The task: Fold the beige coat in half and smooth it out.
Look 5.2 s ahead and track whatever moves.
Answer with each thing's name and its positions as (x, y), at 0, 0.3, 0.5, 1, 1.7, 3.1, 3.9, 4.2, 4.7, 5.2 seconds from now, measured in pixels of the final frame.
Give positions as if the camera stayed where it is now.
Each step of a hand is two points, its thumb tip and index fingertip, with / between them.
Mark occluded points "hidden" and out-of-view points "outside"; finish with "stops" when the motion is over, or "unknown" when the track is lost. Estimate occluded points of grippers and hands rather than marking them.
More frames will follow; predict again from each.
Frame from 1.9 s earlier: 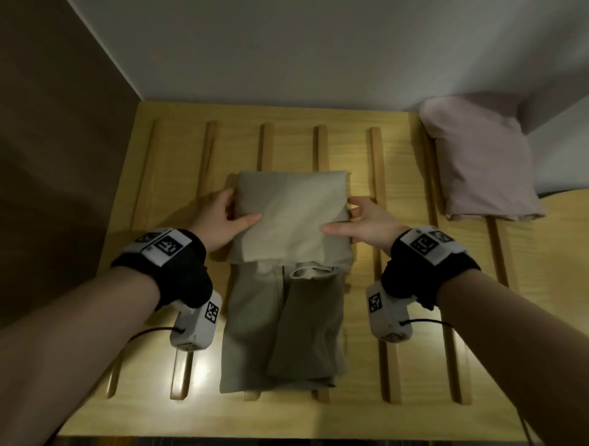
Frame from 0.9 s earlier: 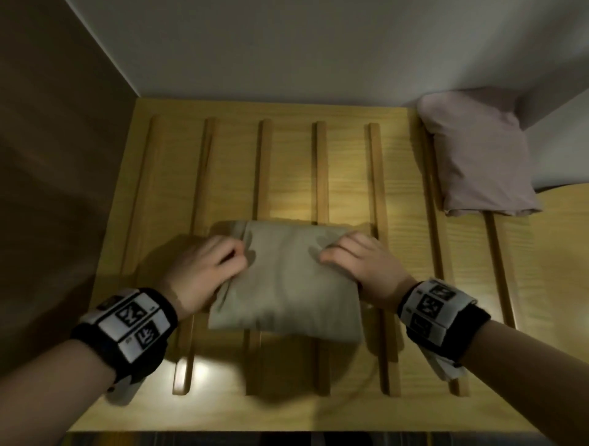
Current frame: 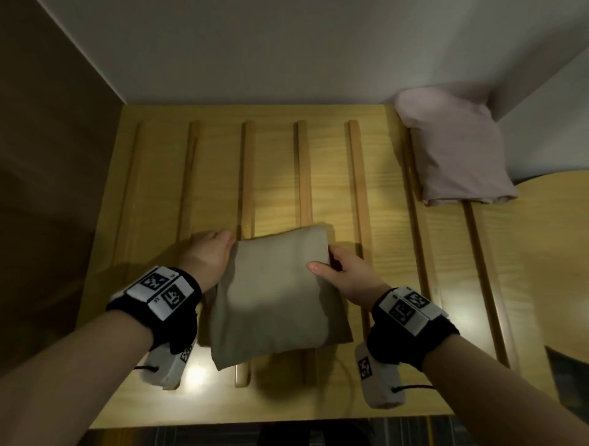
beige coat: (276, 296) (274, 301) (279, 309) (270, 318) (475, 170) (473, 135) (480, 139) (487, 133) (437, 121) (256, 211)
folded pink coat: (456, 147) (456, 147) (456, 147) (456, 147) (456, 147) (456, 147) (479, 208) (491, 208) (474, 215) (349, 338)
left hand: (231, 239)/(226, 252) (282, 256)/(272, 238) (287, 292)/(281, 259) (268, 308)/(275, 258) (469, 162)/(446, 136) (472, 112)/(426, 142) (477, 125)/(450, 146) (485, 122)/(455, 140) (405, 120)/(398, 130) (175, 237)/(213, 217)
right hand: (306, 261)/(314, 247) (303, 306)/(313, 260) (306, 303)/(312, 255) (305, 295)/(310, 252) (504, 195)/(504, 166) (506, 134)/(477, 148) (514, 144)/(488, 144) (531, 133)/(501, 131) (573, 98)/(531, 113) (553, 172)/(528, 166)

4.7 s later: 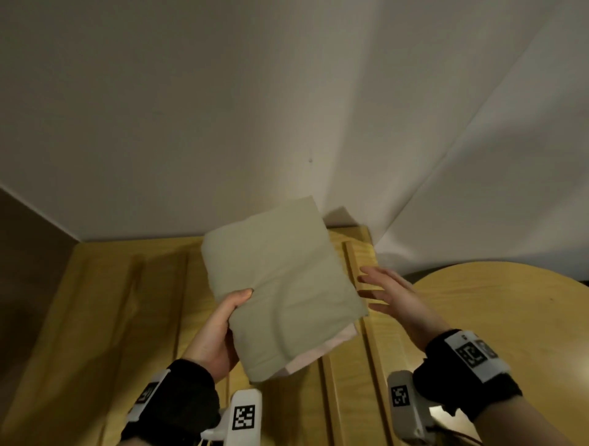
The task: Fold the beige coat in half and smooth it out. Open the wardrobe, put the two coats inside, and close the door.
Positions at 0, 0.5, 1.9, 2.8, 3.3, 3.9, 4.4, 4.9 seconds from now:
beige coat: (281, 287) (97, 412) hidden hidden hidden hidden hidden hidden
folded pink coat: (318, 352) outside hidden hidden hidden hidden hidden hidden
left hand: (250, 295)/(260, 289) outside/(78, 407) unknown
right hand: (365, 268)/(356, 267) (297, 358)/(285, 353) unknown

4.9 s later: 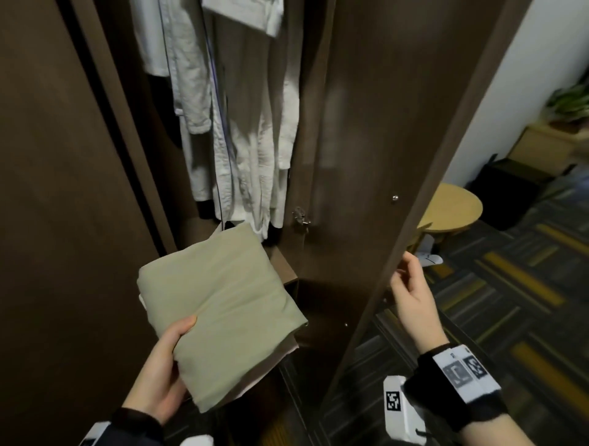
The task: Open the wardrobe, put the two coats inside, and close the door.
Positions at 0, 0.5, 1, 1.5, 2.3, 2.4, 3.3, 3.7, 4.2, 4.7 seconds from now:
beige coat: (221, 313) (233, 300) (177, 308) (84, 336) (55, 417) (39, 442) outside outside outside (143, 427)
folded pink coat: (267, 368) (275, 355) (218, 353) (147, 363) (146, 415) (135, 440) outside outside outside (14, 441)
wooden wardrobe door with black handle: (396, 175) (421, 175) (325, 242) stops
wooden wardrobe door with black handle: (64, 211) (64, 211) (64, 211) (64, 211) (14, 179) (5, 191) outside outside outside outside
left hand: (196, 315)/(205, 309) (210, 304)/(222, 298) (150, 311)/(158, 303) (47, 347)/(58, 339) outside/(10, 441) outside outside outside outside outside/(97, 438)
right hand: (387, 265)/(384, 248) (432, 253)/(450, 235) (285, 248)/(284, 209) (161, 216)/(162, 184) (137, 230)/(149, 229) (131, 244)/(146, 242) outside outside outside (169, 366)/(168, 377)

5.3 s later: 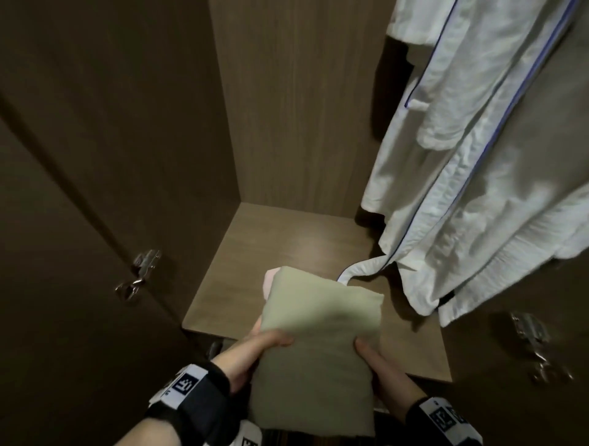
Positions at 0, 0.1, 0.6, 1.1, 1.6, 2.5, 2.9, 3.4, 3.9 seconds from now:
beige coat: (318, 354) (311, 314) (284, 218) (264, 238) (268, 238) (285, 230) (324, 252) (307, 239) (307, 239)
folded pink coat: (271, 280) (272, 265) (275, 219) (269, 240) (244, 255) (253, 254) (253, 254) (265, 264) (263, 273)
left hand: (294, 346)/(291, 315) (293, 328)/(297, 318) (277, 250)/(284, 257) (251, 260)/(248, 263) (239, 286)/(241, 285) (284, 268)/(273, 261) (325, 284)/(311, 277) (258, 294)/(234, 290) (256, 290)/(249, 280)
right hand: (348, 344)/(340, 335) (340, 325)/(337, 313) (304, 264)/(316, 254) (276, 274)/(285, 269) (286, 266)/(288, 265) (302, 259)/(303, 260) (344, 273)/(362, 263) (283, 264)/(282, 247) (250, 263)/(243, 259)

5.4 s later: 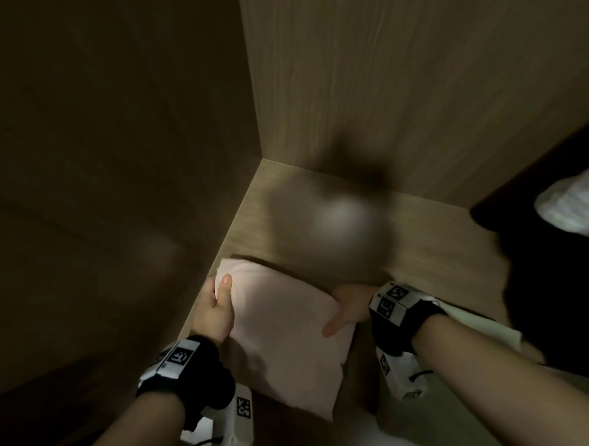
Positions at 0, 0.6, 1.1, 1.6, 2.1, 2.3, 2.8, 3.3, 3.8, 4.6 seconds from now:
beige coat: (442, 386) (442, 386) (442, 386) (442, 386) (496, 389) (489, 386) (336, 320) (285, 289) (295, 287) (291, 311)
folded pink coat: (283, 333) (308, 202) (301, 199) stops
left hand: (225, 273)/(231, 282) (268, 200)/(248, 173) (278, 248)/(283, 218) (352, 301)/(341, 278) (447, 390)/(409, 349) (441, 387)/(414, 347) (305, 332)/(294, 307) (269, 296)/(248, 269) (273, 302)/(274, 258) (271, 273)/(285, 234)
right hand: (317, 335)/(320, 312) (344, 201)/(369, 179) (323, 228)/(349, 208) (415, 278)/(416, 265) (482, 410)/(485, 390) (470, 404)/(476, 380) (345, 345)/(356, 314) (292, 326)/(314, 285) (318, 299)/(339, 266) (306, 301)/(314, 268)

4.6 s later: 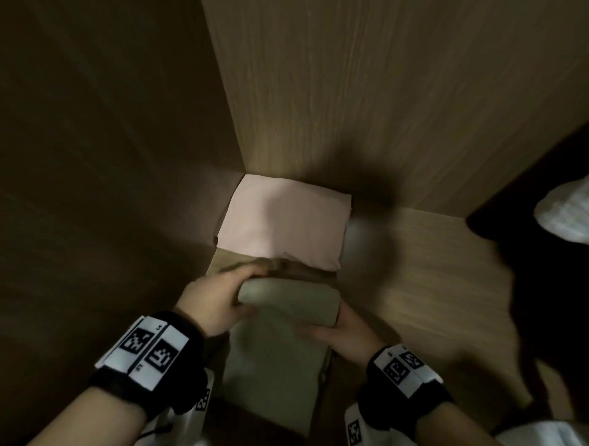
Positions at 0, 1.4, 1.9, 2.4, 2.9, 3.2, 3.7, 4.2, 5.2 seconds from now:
beige coat: (279, 349) (249, 299) (252, 301) (252, 301) (252, 301) (252, 301) (252, 301) (252, 301) hidden
left hand: (258, 304)/(271, 260) (290, 374)/(311, 329) (290, 359)/(299, 332) outside unknown
right hand: (298, 332)/(305, 293) (310, 323)/(305, 299) (370, 381)/(361, 366) outside unknown

